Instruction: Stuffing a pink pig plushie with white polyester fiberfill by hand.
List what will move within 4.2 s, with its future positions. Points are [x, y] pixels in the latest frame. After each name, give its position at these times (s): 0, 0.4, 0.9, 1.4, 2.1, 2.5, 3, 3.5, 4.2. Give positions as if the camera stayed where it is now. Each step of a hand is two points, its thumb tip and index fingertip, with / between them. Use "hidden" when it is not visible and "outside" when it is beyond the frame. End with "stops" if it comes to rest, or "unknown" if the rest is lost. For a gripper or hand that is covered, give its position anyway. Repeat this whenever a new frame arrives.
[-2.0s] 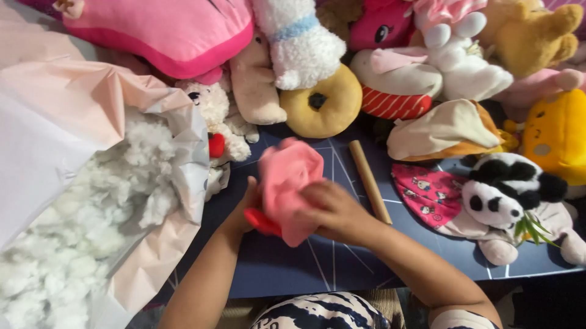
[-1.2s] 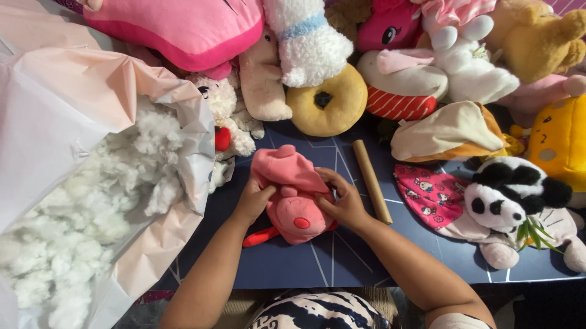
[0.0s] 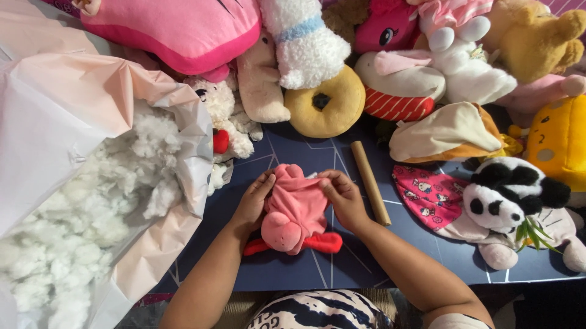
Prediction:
pink pig plushie: [295, 208] [303, 207] [280, 203] [308, 199] [309, 201] [306, 206] [307, 204] [305, 205] [302, 207]
left hand: [273, 176]/[281, 171] [293, 202]/[295, 195] [297, 200]/[291, 177] [264, 188]/[266, 189] [299, 211]/[298, 208] [287, 208]/[284, 211] [288, 211]/[296, 215] [272, 213]/[273, 191] [152, 217]/[137, 203]
right hand: [322, 183]/[318, 177] [330, 195]/[329, 168] [301, 225]/[304, 185] [333, 191]/[341, 188] [302, 211]/[304, 197] [313, 206]/[316, 202] [309, 208]/[299, 203] stops

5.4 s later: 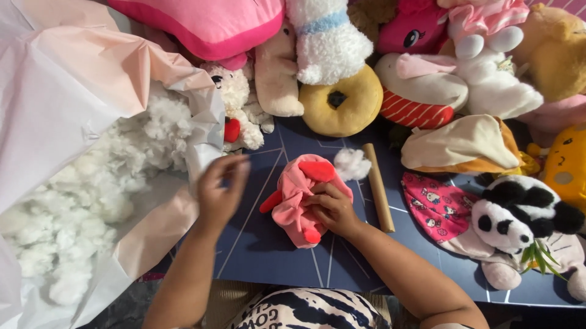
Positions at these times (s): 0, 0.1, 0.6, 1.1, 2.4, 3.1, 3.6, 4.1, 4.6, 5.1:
pink pig plushie: [307, 198] [307, 199] [306, 200] [305, 199] [308, 211] [306, 199] stops
large white fiberfill clump: hidden hidden hidden [112, 151] [359, 145] [360, 136] stops
large white fiberfill clump: hidden hidden hidden hidden [158, 181] [158, 181] [148, 180] [168, 158] [212, 155] [298, 124]
left hand: [248, 164]/[246, 159] [189, 168]/[181, 164] [139, 149]/[68, 127] [117, 159]/[81, 136] [345, 172]/[380, 144] [149, 199]/[108, 177] [129, 199]/[112, 187] [186, 192]/[168, 173] [218, 181]/[195, 156] [291, 152]/[292, 126]

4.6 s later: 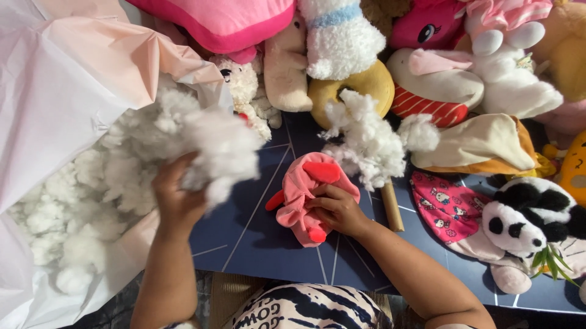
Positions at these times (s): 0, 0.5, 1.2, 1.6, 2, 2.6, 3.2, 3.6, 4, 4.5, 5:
pink pig plushie: [311, 197] [313, 198] [321, 195] [320, 195] [316, 198] [324, 193] [322, 195] [323, 199] [321, 199] [322, 198] [326, 198]
small white fiberfill tuft: [418, 133] [418, 133] [420, 128] [416, 138] [323, 182] [308, 181] [312, 187] [324, 183] [330, 179] [328, 174] [326, 178]
large white fiberfill clump: [220, 152] [307, 122] stops
left hand: [225, 178]/[203, 153] [297, 150]/[299, 124] [299, 179]/[302, 176] [298, 177]/[304, 176] [308, 179]/[311, 177] [306, 180]/[303, 175] [313, 183]/[311, 181] [317, 187]/[318, 172] [312, 187]/[313, 180] [320, 192]/[321, 189] [326, 211]/[319, 193]
right hand: [316, 203]/[307, 207] [319, 201]/[310, 200] [409, 152]/[419, 120] [420, 155]/[423, 136] [329, 199]/[324, 186] [315, 202]/[305, 191] [315, 202]/[309, 184] [323, 195]/[329, 178] [329, 185]/[340, 179] [338, 185]/[338, 175] [324, 200]/[328, 201]

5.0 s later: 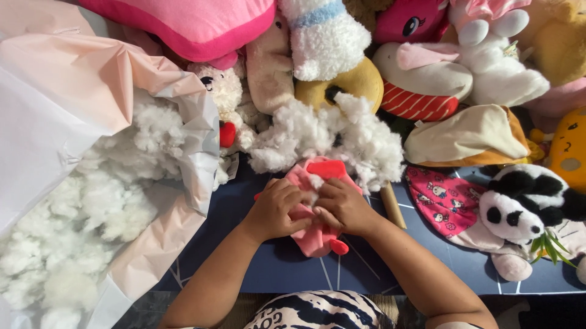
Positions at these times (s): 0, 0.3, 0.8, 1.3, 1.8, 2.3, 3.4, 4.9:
small white fiberfill tuft: hidden hidden hidden hidden hidden [352, 108] [303, 189] [299, 187]
left hand: [318, 220]/[309, 202] [310, 205]/[308, 198] [312, 213]/[303, 203] [311, 219]/[303, 207] [311, 224]/[302, 207] [313, 212]/[307, 202] [306, 210]/[300, 202] [303, 208]/[292, 204]
right hand: [314, 210]/[320, 210] [326, 204]/[320, 181] [311, 220]/[309, 205] [302, 225]/[302, 197] [319, 219]/[317, 202] [348, 126]/[358, 81] [315, 201]/[306, 207] [300, 217]/[300, 204]

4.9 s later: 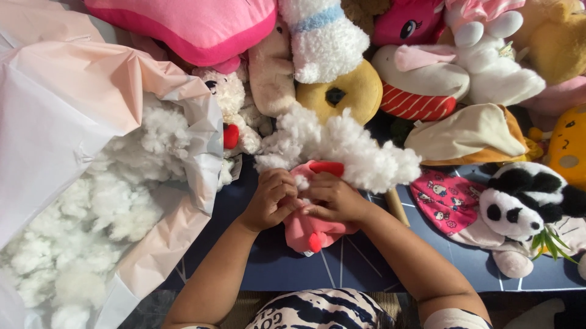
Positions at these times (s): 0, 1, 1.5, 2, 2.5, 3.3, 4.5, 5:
small white fiberfill tuft: hidden hidden hidden [344, 140] [322, 149] [300, 184] hidden hidden
left hand: [305, 202]/[295, 199] [302, 200]/[295, 194] [299, 198]/[296, 196] [292, 190]/[301, 188] [293, 187]/[298, 189] [297, 188]/[298, 189] [291, 188]/[288, 199] [292, 197]/[296, 195]
right hand: [303, 212]/[303, 200] [307, 201]/[318, 187] [308, 195]/[310, 184] [347, 151]/[347, 119] [344, 157]/[330, 157] [299, 201]/[316, 206] [297, 210]/[297, 202] [342, 186]/[347, 148]

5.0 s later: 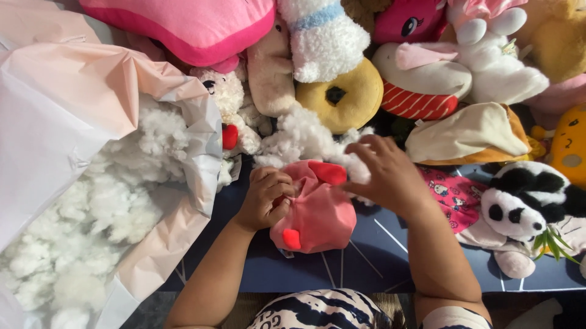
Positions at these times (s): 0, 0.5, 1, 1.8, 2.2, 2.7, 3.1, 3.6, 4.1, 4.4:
small white fiberfill tuft: hidden [398, 140] [407, 136] [300, 188] [300, 181] [297, 195] [297, 185] [298, 183] [300, 181] [305, 183]
left hand: [290, 199]/[294, 197] [289, 192]/[295, 190] [297, 194]/[302, 191] [287, 192]/[291, 192] [289, 195]/[297, 183] [290, 195]/[294, 194] [288, 192]/[292, 190] stops
right hand: [341, 188]/[345, 150] [386, 143]/[383, 134] [412, 121]/[402, 124] [302, 203]/[303, 199] [299, 194]/[307, 158] [298, 197]/[303, 199] [299, 184]/[302, 178] [295, 199]/[294, 195] [310, 179]/[307, 179] [297, 187]/[295, 180]

